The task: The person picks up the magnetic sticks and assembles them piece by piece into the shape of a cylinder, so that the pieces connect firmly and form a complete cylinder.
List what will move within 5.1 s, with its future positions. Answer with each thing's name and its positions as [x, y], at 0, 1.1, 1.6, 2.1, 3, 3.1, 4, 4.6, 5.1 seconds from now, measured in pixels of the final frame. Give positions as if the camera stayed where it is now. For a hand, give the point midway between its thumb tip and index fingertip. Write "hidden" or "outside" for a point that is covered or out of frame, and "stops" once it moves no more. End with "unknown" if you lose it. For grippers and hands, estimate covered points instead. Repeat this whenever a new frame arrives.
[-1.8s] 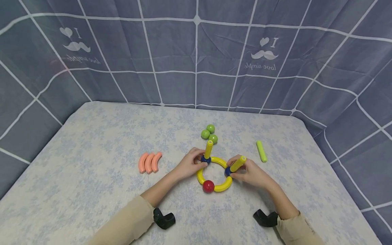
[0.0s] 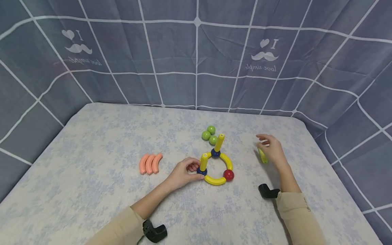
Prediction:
light green straight magnetic stick: [262, 153] [238, 156] [233, 165] [235, 171] stops
green magnetic ball: [206, 135] [206, 135] [206, 135] [206, 135] [206, 135] [206, 135] [206, 136] [224, 131] [229, 135]
left hand: [200, 171] [200, 171] [200, 171] [202, 171] [207, 137] [207, 136] [206, 135] [222, 131] [229, 136]
right hand: [254, 140] [236, 156] [228, 171] [228, 180] [232, 161] [231, 161] [236, 167] stops

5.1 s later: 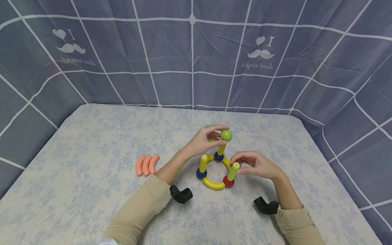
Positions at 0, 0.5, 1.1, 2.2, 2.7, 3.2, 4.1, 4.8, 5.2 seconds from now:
yellow magnetic ring assembly with posts: [216, 169] [216, 170] [217, 170] [223, 171] [223, 172] [223, 172] [226, 172] [226, 173] [223, 174]
light green straight magnetic stick: [233, 171] [234, 171] [236, 168] [246, 163] [246, 163] [246, 163] [247, 164] [246, 164] [244, 170]
green magnetic ball: [211, 140] [211, 140] [211, 140] [211, 140] [211, 140] [207, 140] [222, 163] stops
left hand: [226, 136] [220, 151] [216, 153] [212, 146] [211, 140] [206, 142] [221, 165] stops
right hand: [232, 169] [227, 181] [227, 180] [237, 176] [237, 176] [237, 176] [237, 177] [238, 173] [240, 160]

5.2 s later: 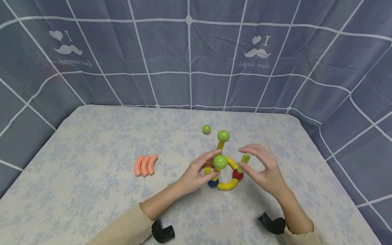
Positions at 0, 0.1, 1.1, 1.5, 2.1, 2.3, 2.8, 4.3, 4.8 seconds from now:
pink curved magnetic stick: [151, 164] [151, 164] [151, 164] [152, 163] [153, 161] [155, 160] [164, 155] [211, 150] [213, 149]
left hand: [218, 163] [218, 163] [149, 155] [153, 161] [155, 160] [155, 159] [166, 153] [212, 135] [216, 136]
right hand: [237, 158] [228, 162] [219, 166] stops

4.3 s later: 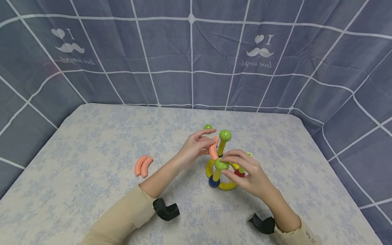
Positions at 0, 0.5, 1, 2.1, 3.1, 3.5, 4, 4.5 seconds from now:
yellow magnetic ring assembly with posts: [222, 174] [222, 174] [222, 174] [225, 172] [219, 165] stops
light green straight magnetic stick: [242, 169] [242, 169] [242, 169] [242, 169] [227, 169] [226, 170] [226, 170] [222, 172]
green magnetic ball: [225, 135] [225, 135] [225, 135] [225, 135] [240, 138] stops
green magnetic ball: [221, 164] [221, 164] [221, 163] [221, 164] [209, 135] stops
pink curved magnetic stick: [213, 149] [215, 149] [214, 148] [215, 147] [224, 130] stops
left hand: [214, 135] [218, 136] [214, 135] [218, 180] [206, 155] [202, 160] [222, 179] [220, 180]
right hand: [220, 168] [220, 168] [220, 167] [228, 157] [231, 163] [230, 158] stops

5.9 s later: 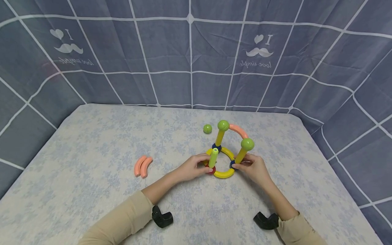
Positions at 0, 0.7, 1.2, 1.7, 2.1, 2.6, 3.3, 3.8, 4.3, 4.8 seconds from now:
green magnetic ball: [207, 129] [207, 129] [208, 130] [205, 132] [215, 144] stops
left hand: [212, 167] [203, 131] [208, 131] [205, 132] [215, 145] [219, 149] [199, 146] [155, 155] [150, 162] [149, 160]
right hand: [231, 162] [232, 163] [233, 162] [233, 162] [233, 162] [233, 162] [233, 163] [234, 156] [235, 146] [217, 150]

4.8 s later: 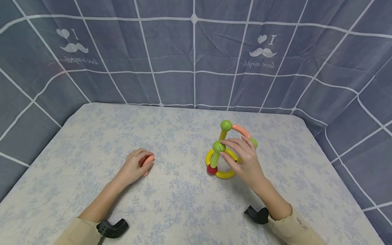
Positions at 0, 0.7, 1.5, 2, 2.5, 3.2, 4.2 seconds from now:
pink curved magnetic stick: [147, 163] [165, 151] [208, 133] [212, 132] [214, 133] [214, 132] [214, 129]
left hand: [151, 159] [170, 146] [211, 125] [212, 123] [216, 125] [209, 137] [208, 166]
right hand: [219, 150] [219, 150] [217, 150] [218, 149] [217, 150] [250, 130] [234, 168]

